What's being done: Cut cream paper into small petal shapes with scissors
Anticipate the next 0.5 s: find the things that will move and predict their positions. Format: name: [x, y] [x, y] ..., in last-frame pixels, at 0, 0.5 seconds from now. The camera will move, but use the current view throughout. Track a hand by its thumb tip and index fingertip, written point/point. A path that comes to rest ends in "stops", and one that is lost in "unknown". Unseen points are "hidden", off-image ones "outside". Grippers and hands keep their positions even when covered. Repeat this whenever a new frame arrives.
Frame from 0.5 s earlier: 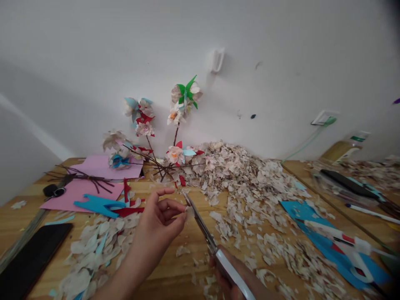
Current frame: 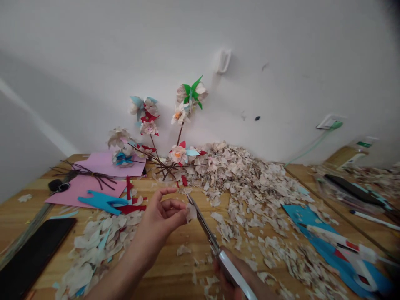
left hand: [192, 208]/[176, 192] [196, 213]/[184, 195]

